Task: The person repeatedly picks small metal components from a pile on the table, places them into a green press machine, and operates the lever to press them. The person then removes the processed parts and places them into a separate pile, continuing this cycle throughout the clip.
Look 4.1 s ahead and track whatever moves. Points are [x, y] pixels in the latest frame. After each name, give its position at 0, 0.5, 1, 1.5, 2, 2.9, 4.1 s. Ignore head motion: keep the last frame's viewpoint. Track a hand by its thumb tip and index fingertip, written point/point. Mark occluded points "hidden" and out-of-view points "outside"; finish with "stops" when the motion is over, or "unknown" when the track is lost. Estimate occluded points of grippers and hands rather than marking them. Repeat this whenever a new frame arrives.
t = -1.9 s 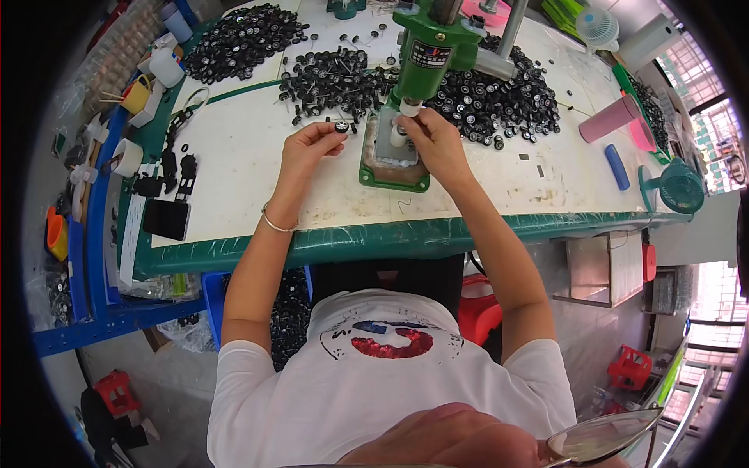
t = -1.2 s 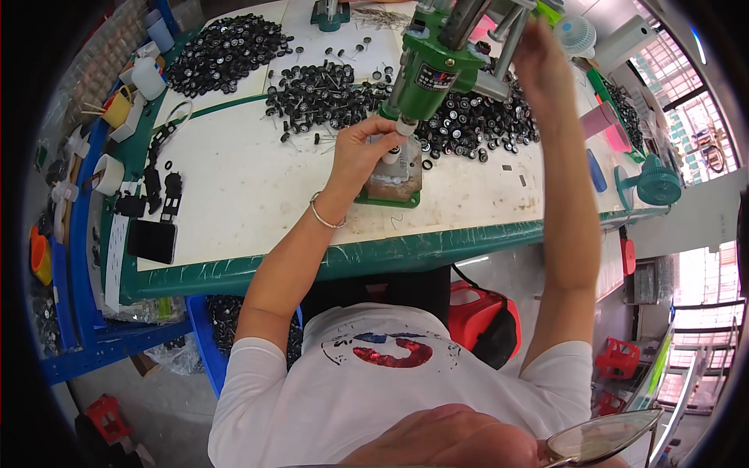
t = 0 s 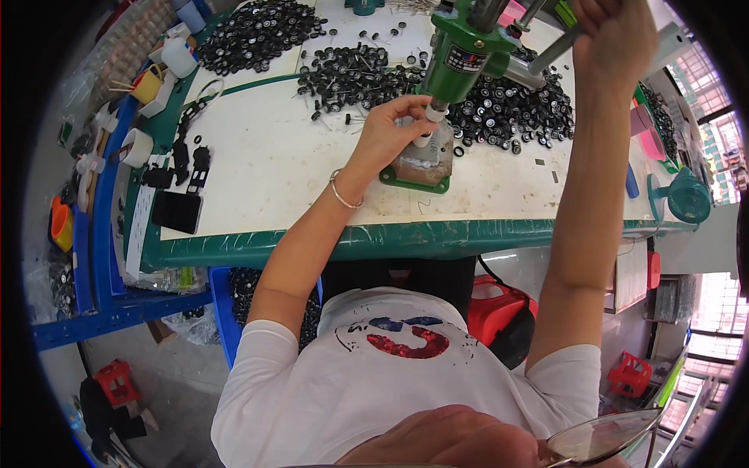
metal press lever: [559, 47] [546, 42] [546, 42] [546, 42] [546, 42] [551, 40] [548, 35]
black toy wheel with axle: [424, 128] [352, 119] hidden hidden hidden hidden hidden
black toy wheel with axle: hidden hidden [385, 107] [401, 108] [413, 110] [434, 122] [378, 112]
small black toy wheel: hidden hidden [515, 146] [478, 138] [426, 130] [429, 135] hidden
left hand: [432, 127]/[430, 106] [367, 122]/[363, 121] [384, 116]/[379, 108] [400, 119]/[397, 110] [411, 118]/[410, 109] [438, 125]/[438, 116] [376, 92]/[384, 86]

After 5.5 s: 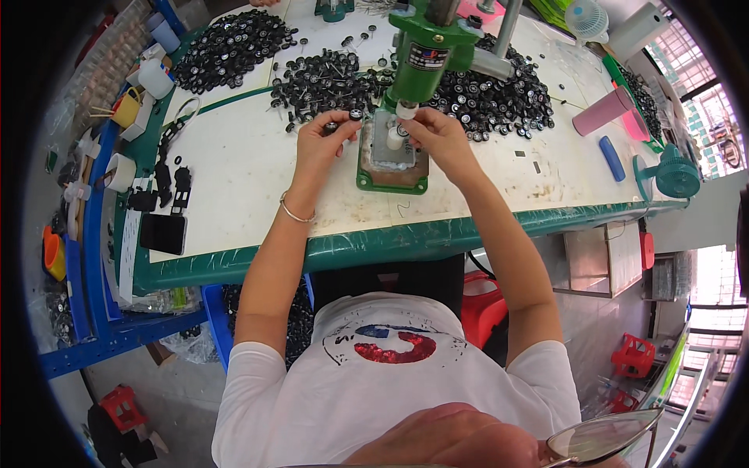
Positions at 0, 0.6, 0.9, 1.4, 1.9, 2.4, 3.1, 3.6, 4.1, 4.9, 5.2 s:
metal press lever: [508, 26] [508, 26] [508, 26] [516, 35] [508, 41] [522, 57] [515, 24] [508, 26] stops
black toy wheel with axle: [356, 115] [404, 122] [395, 123] [400, 127] [398, 126] [397, 129] [318, 117] hidden hidden hidden hidden
black toy wheel with axle: hidden hidden hidden hidden hidden hidden hidden [339, 117] [375, 105] [381, 114] [395, 120]
small black toy wheel: hidden hidden hidden hidden hidden hidden hidden [478, 136] [419, 113] [396, 132] [397, 134]
left hand: [356, 124]/[353, 118] [404, 126]/[403, 119] [400, 123]/[400, 118] [406, 126]/[404, 119] [403, 126]/[401, 119] [402, 126]/[399, 113] [338, 117]/[337, 112] [344, 126]/[335, 124] [378, 115]/[372, 110] [380, 125]/[377, 119] [393, 128]/[389, 122]
right hand: [406, 125]/[405, 122] [491, 69]/[476, 65] outside outside outside [624, 21]/[608, 71] outside [473, 141]/[480, 134] [432, 130]/[431, 117] [395, 124]/[399, 119] [411, 110]/[406, 109]

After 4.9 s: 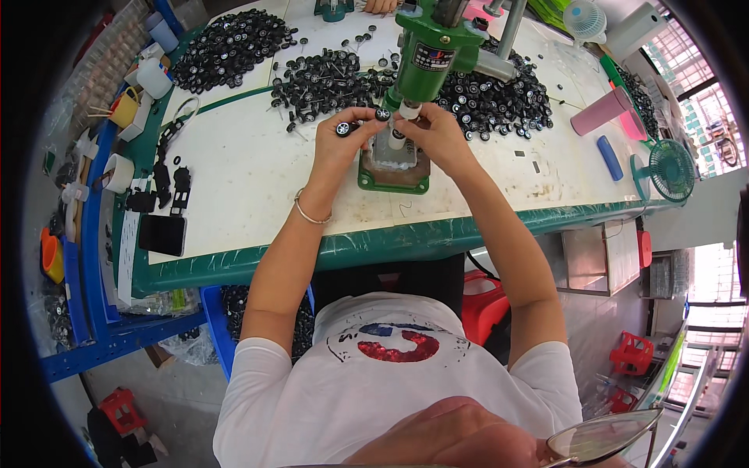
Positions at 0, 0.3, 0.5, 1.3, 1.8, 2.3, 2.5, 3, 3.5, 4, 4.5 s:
metal press lever: [511, 26] [511, 26] [511, 26] [517, 35] [521, 43] [510, 42] [512, 44] [517, 56] [507, 32] stops
black toy wheel with axle: [383, 115] [397, 120] [405, 122] [403, 125] [399, 125] [400, 126] [400, 126] [399, 129] [387, 105] [327, 113] hidden
left hand: [381, 125]/[379, 120] [395, 129]/[390, 122] [409, 126]/[404, 119] [407, 127]/[404, 121] [403, 126]/[401, 121] [402, 126]/[401, 119] [405, 127]/[402, 120] [402, 131]/[398, 123] [392, 115]/[389, 103] [334, 118]/[337, 112] [343, 133]/[335, 130]
right hand: [396, 124]/[400, 120] [412, 110]/[407, 109] [471, 77]/[462, 75] outside outside/[596, 5] outside outside [619, 21]/[598, 55] outside [518, 55]/[509, 62] [472, 145]/[476, 138]

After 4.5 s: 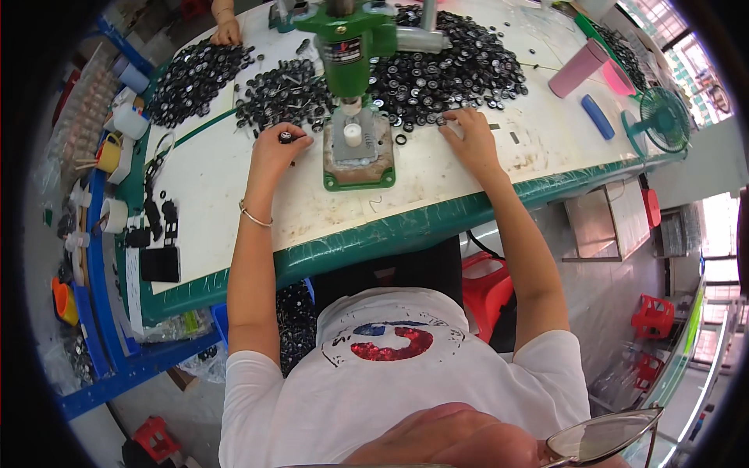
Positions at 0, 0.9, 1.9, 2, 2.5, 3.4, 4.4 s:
metal press lever: [429, 13] [429, 13] [448, 1] [447, 2] [419, 11] outside [447, 2]
black toy wheel with axle: hidden [330, 119] [360, 119] [360, 120] [358, 122] [283, 119] hidden
small black toy wheel: [442, 122] [353, 131] [355, 131] [355, 131] [355, 131] hidden hidden
left hand: [312, 139]/[304, 138] [334, 132]/[328, 126] [363, 120]/[361, 116] [363, 121]/[361, 116] [362, 124]/[359, 118] [303, 121]/[298, 122] [306, 136]/[303, 127]
right hand: [445, 128]/[448, 119] [358, 122]/[358, 123] outside outside unknown

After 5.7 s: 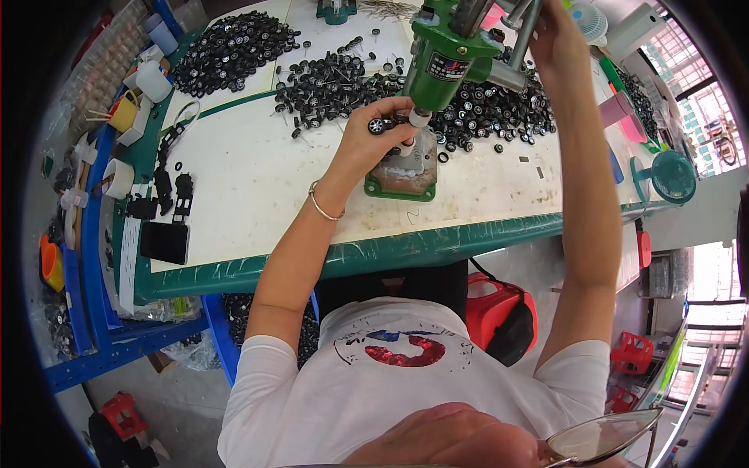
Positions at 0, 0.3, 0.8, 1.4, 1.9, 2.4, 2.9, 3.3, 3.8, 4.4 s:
metal press lever: [525, 35] [527, 43] [532, 53] [550, 77] [524, 35] stops
black toy wheel with axle: [411, 130] [415, 128] [410, 130] [411, 135] [385, 113] hidden hidden hidden hidden hidden
small black toy wheel: [408, 142] [408, 142] [408, 142] [408, 142] [390, 137] hidden hidden hidden hidden hidden
bunch of black wheels with axles: hidden hidden hidden hidden hidden hidden hidden [348, 147] [346, 168] [346, 168]
black toy wheel with axle: hidden hidden hidden hidden hidden hidden hidden hidden [307, 177] [316, 137]
small black toy wheel: hidden hidden hidden hidden hidden hidden [499, 146] [477, 145] [476, 150] [408, 137]
left hand: [416, 131]/[415, 108] [421, 130]/[421, 105] [418, 131]/[415, 106] [418, 136]/[416, 111] [393, 123]/[392, 116] [262, 343]/[255, 322] [312, 130]/[307, 112] [343, 159]/[343, 152] [312, 194]/[307, 175] [318, 143]/[314, 131]

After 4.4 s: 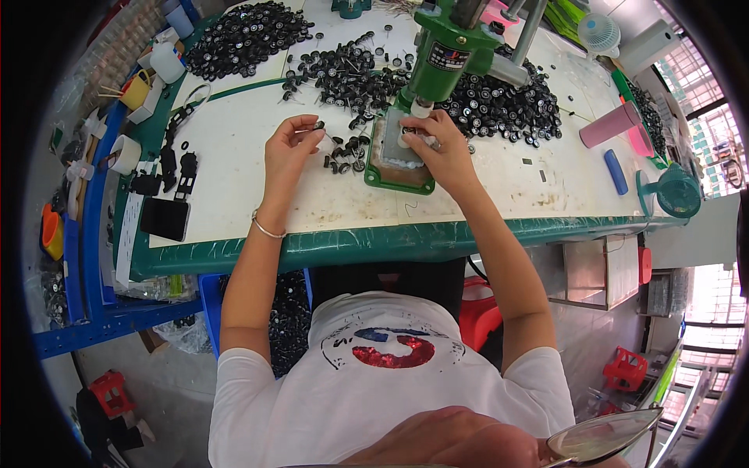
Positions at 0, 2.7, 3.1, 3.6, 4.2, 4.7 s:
metal press lever: [529, 30] [534, 53] [523, 40] stops
black toy wheel with axle: [318, 126] [411, 127] [322, 123] hidden hidden hidden
black toy wheel with axle: hidden hidden hidden [354, 123] [370, 100] [416, 119]
small black toy wheel: hidden hidden hidden [468, 141] [409, 129] hidden
left hand: [321, 131]/[317, 120] [415, 129]/[414, 106] [333, 103]/[336, 101] [355, 130]/[344, 125] [378, 107]/[381, 94] [419, 132]/[415, 126]
right hand: [410, 140]/[407, 123] [627, 2]/[611, 38] outside [466, 148]/[472, 139] [409, 139]/[408, 124] [482, 93]/[480, 82]

